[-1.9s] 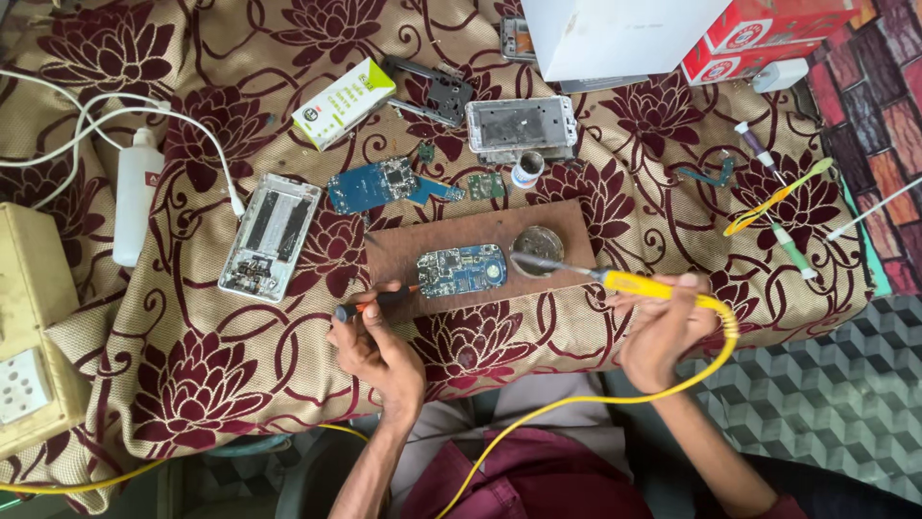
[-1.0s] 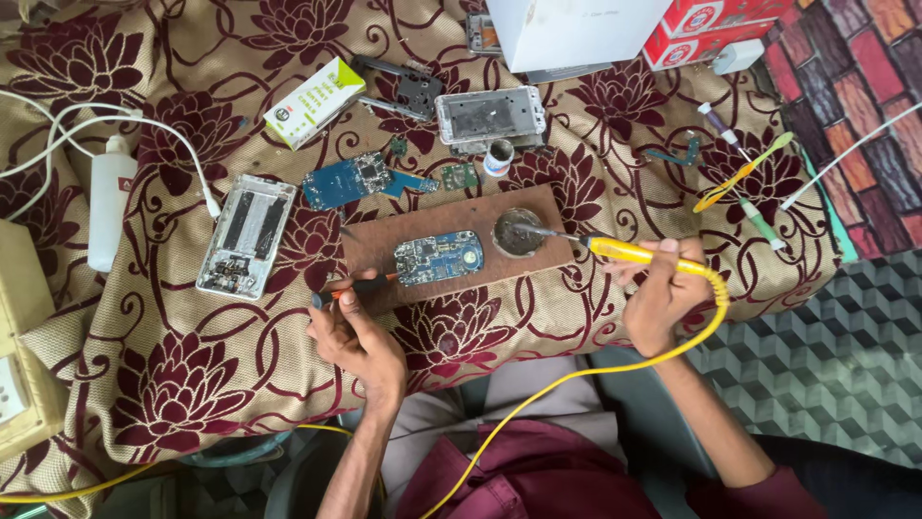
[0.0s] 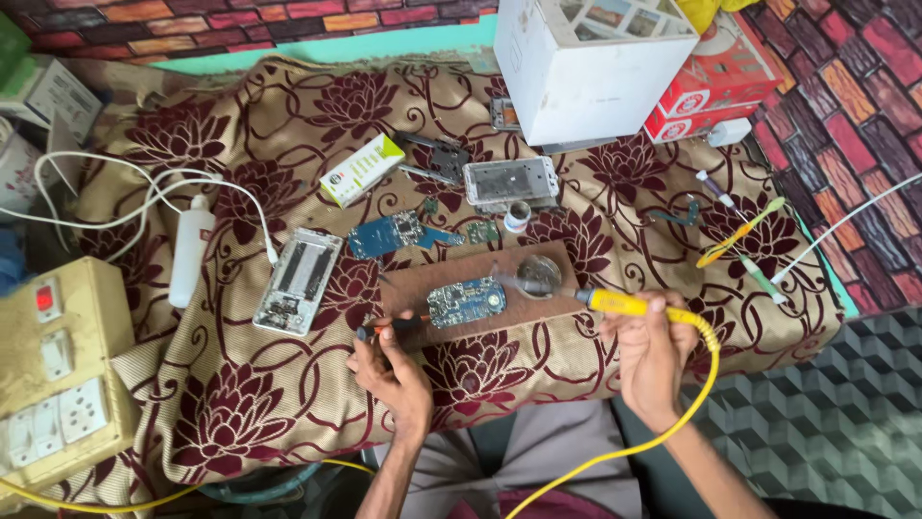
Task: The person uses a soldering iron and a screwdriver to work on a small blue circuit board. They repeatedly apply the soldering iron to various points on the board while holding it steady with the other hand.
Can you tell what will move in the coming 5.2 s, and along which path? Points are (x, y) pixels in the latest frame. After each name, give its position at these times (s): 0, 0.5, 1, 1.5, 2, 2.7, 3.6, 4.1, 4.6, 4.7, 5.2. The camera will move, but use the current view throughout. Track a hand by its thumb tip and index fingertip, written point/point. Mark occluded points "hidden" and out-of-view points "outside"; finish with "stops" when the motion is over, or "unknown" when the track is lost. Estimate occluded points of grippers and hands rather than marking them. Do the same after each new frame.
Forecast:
yellow soldering iron: (605, 301) (543, 334) (537, 332) (534, 335) (533, 333) (618, 292) (613, 296) (614, 294) (611, 299) (614, 295) (612, 302)
right hand: (660, 303)/(642, 305) (587, 330)/(568, 328) (575, 329)/(559, 327) (570, 330)/(553, 329) (570, 327)/(553, 328) (662, 297)/(650, 301) (650, 294)/(648, 303) stops

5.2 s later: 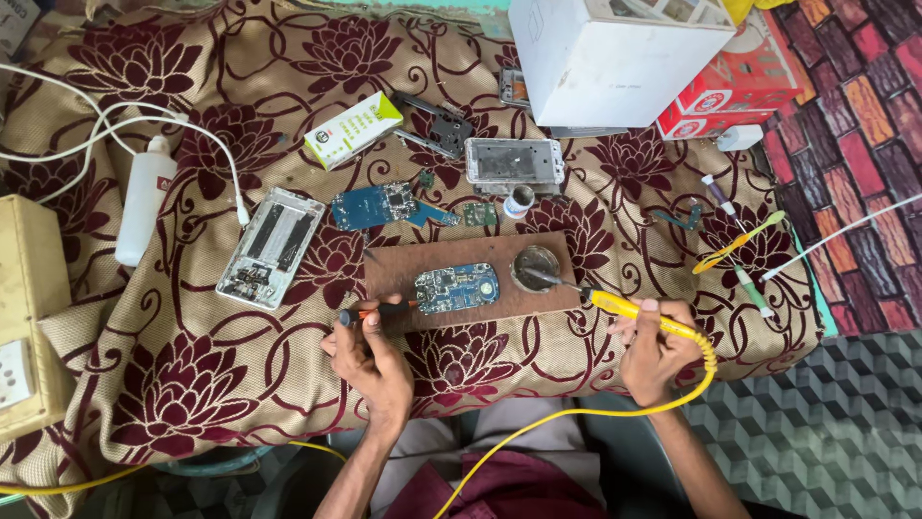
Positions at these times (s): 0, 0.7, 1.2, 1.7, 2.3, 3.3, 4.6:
yellow soldering iron: (606, 301) (634, 298) (539, 334) (533, 338) (542, 339) stops
right hand: (648, 302)/(638, 307) (686, 297)/(666, 310) (581, 331)/(563, 325) (574, 338)/(557, 332) (583, 338)/(568, 335) (584, 336)/(570, 333) (592, 334)/(577, 332)

